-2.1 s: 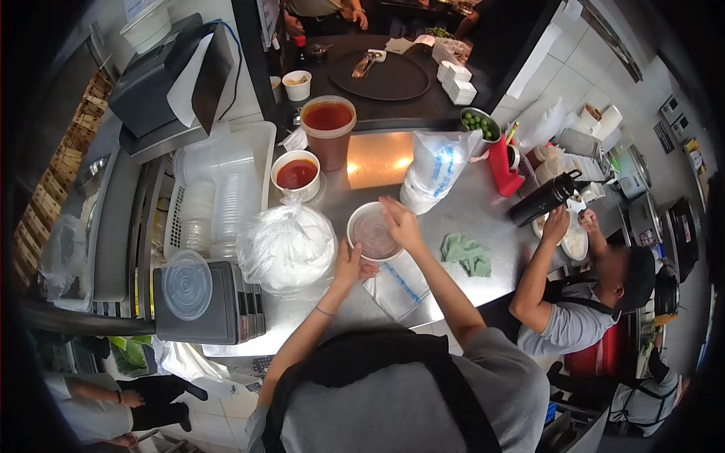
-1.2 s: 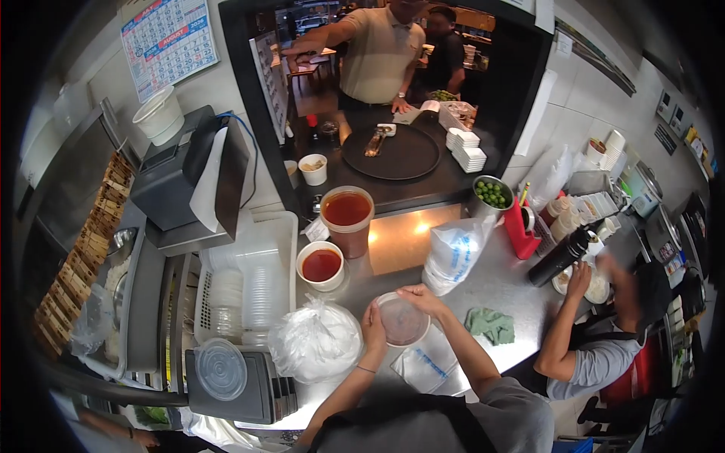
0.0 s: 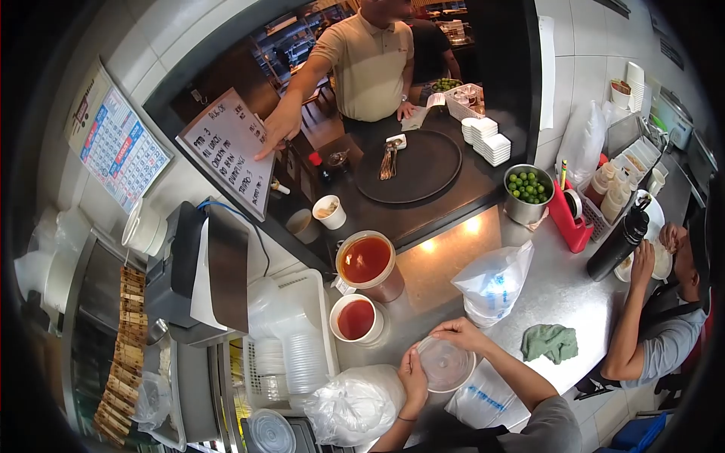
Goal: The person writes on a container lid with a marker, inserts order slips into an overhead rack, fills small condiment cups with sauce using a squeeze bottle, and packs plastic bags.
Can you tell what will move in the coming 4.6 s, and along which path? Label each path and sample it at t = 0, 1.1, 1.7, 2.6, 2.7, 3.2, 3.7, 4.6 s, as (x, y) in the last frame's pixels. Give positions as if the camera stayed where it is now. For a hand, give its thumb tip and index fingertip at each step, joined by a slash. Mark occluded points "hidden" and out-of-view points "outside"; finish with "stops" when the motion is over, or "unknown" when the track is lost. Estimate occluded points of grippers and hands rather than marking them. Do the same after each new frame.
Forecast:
plastic bag of stacked white lids: (357, 405) (357, 405) (357, 405) (374, 410) (377, 415) (386, 429) (387, 416) (383, 416)
left hand: (414, 349)/(421, 342) (411, 348)/(421, 342) (410, 351)/(408, 339) (361, 431)/(331, 407) (365, 417)/(344, 393) (368, 419)/(370, 411) (361, 415)/(355, 403) (352, 421)/(359, 413)
right hand: (435, 334)/(431, 334) (430, 336)/(429, 336) (432, 335)/(428, 334) (296, 452)/(294, 446) outside/(302, 447) outside (351, 395)/(378, 388) outside

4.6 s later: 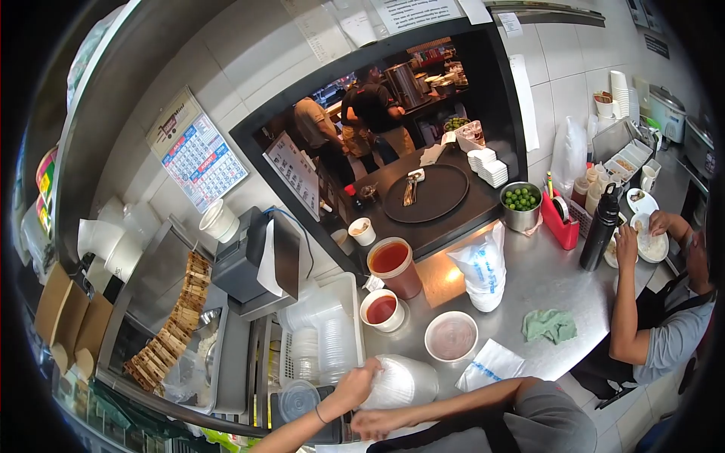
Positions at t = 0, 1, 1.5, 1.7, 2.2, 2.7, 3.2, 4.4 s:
plastic bag of stacked white lids: (400, 383) (397, 383) (403, 377) (399, 376) (401, 377) (400, 379) (393, 380) (197, 179)
left hand: (373, 371)/(379, 364) (364, 365)/(366, 360) (365, 360)/(364, 350) (369, 361)/(367, 351) (368, 357)/(374, 354) (365, 356)/(373, 354) (354, 356)/(360, 361) (115, 225)/(112, 219)
right hand: (355, 412)/(359, 421) (366, 352)/(364, 351) (366, 372)/(365, 362) (363, 371)/(364, 359) (376, 357)/(375, 346) (373, 360)/(374, 355) (377, 340)/(372, 329) (189, 243)/(216, 191)

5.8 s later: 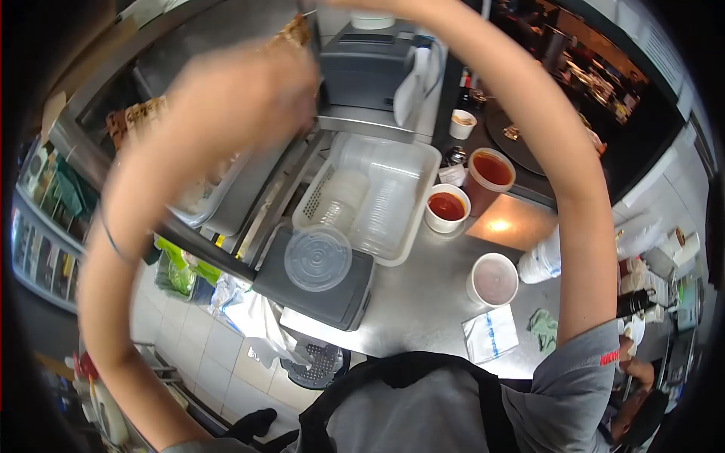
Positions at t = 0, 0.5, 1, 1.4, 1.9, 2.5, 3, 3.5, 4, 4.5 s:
left hand: (301, 177)/(315, 148) (433, 346)/(439, 335) (473, 269)/(467, 261) (522, 299)/(518, 283) (604, 298)/(598, 302) (611, 277)/(605, 282) (621, 277)/(618, 275) (478, 253)/(472, 247) (468, 264)/(461, 251) (473, 272)/(464, 262)
right hand: (304, 5)/outside (586, 293)/(595, 284) (636, 331)/(632, 324) (598, 280)/(617, 280) (612, 273)/(623, 274) (611, 345)/(611, 343) (590, 357)/(590, 354) (533, 293)/(528, 294) (507, 280)/(503, 279) (516, 272)/(502, 263)

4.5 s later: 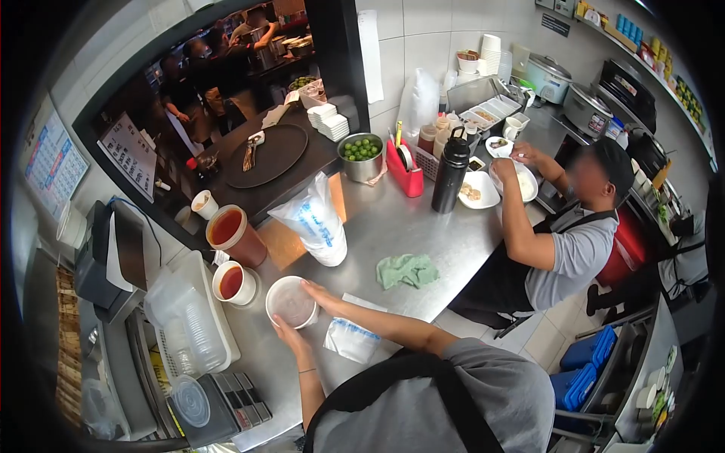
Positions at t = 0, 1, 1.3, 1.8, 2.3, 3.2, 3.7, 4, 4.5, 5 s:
yellow marker: (399, 134) (389, 118) (354, 208) (355, 251) (297, 257) (292, 280) (292, 278) stops
black marker cap: hidden (376, 133) (359, 250) (306, 304) (279, 331) (288, 334) stops
left hand: (273, 314)/(271, 309) (318, 273)/(303, 260) (365, 253)/(370, 250) (361, 316)/(359, 322) (290, 319)/(282, 327) (295, 318)/(292, 329) stops
right hand: (304, 277)/(296, 279) (385, 120)/(387, 108) (359, 196)/(352, 156) (332, 227)/(360, 254) (299, 232)/(284, 258) (283, 302)/(291, 294) (283, 300)/(291, 294) (283, 298)/(292, 292) (283, 295)/(291, 290) (282, 292)/(291, 288)

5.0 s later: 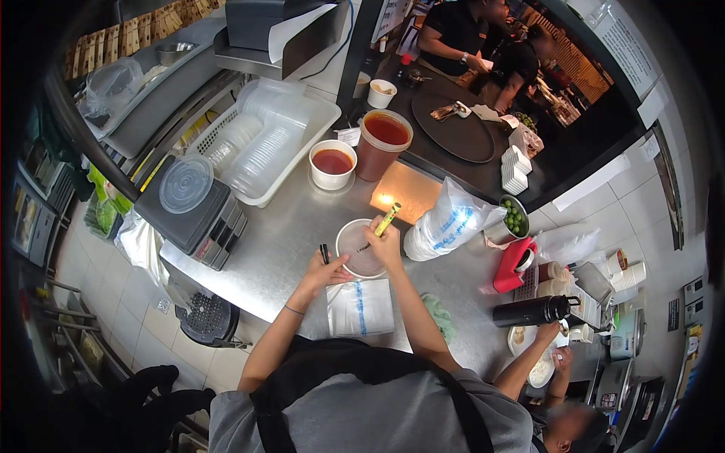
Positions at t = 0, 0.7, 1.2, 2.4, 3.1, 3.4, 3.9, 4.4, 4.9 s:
white paper bowl with clear lid: (362, 248) (363, 228) stops
yellow marker: (384, 223) (398, 217) (379, 245) (538, 273) (538, 250) (538, 244) stops
black marker cap: (324, 253) (337, 255) (352, 272) hidden hidden hidden hidden hidden hidden
green cloth: (438, 317) (438, 317) (438, 317) (438, 317) (438, 317) (443, 323) (500, 319) (484, 315) (471, 311)
left hand: (346, 252)/(331, 254) (344, 259)/(332, 255) (358, 277)/(355, 271) (396, 296)/(398, 273) (420, 324)/(424, 313) (444, 328)/(447, 324) (493, 315)/(506, 306) unknown
right hand: (365, 225)/(374, 231) (368, 217)/(379, 226) (353, 254)/(375, 263) (562, 278)/(569, 269) (563, 226)/(585, 234) (651, 214)/(662, 245) unknown

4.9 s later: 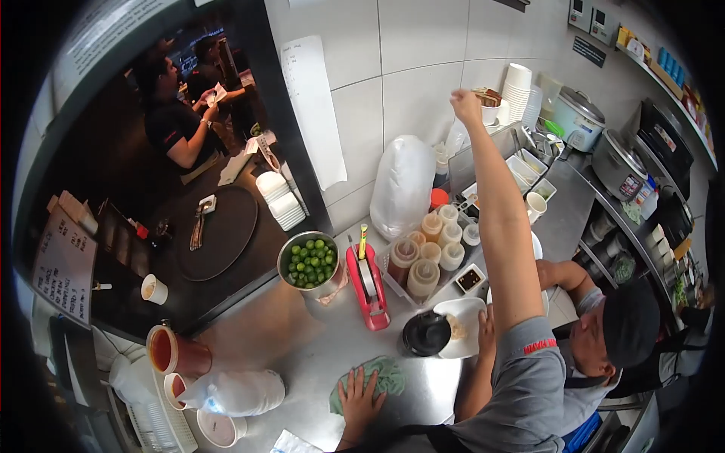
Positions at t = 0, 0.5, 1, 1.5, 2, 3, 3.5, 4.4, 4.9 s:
small clear condiment cup: hidden hidden hidden (381, 42) (162, 402) outside outside outside outside
small clear condiment cup: hidden hidden hidden (381, 40) (151, 418) hidden outside outside outside
left hand: (384, 392)/(375, 372) (383, 394)/(373, 374) (383, 393)/(374, 374) (368, 388)/(340, 367) (215, 423)/(127, 391) outside outside outside outside
right hand: (449, 95)/(452, 89) (451, 128)/(465, 114) (452, 119)/(465, 109) (377, 46)/(378, 35) (170, 421)/(156, 377) unknown

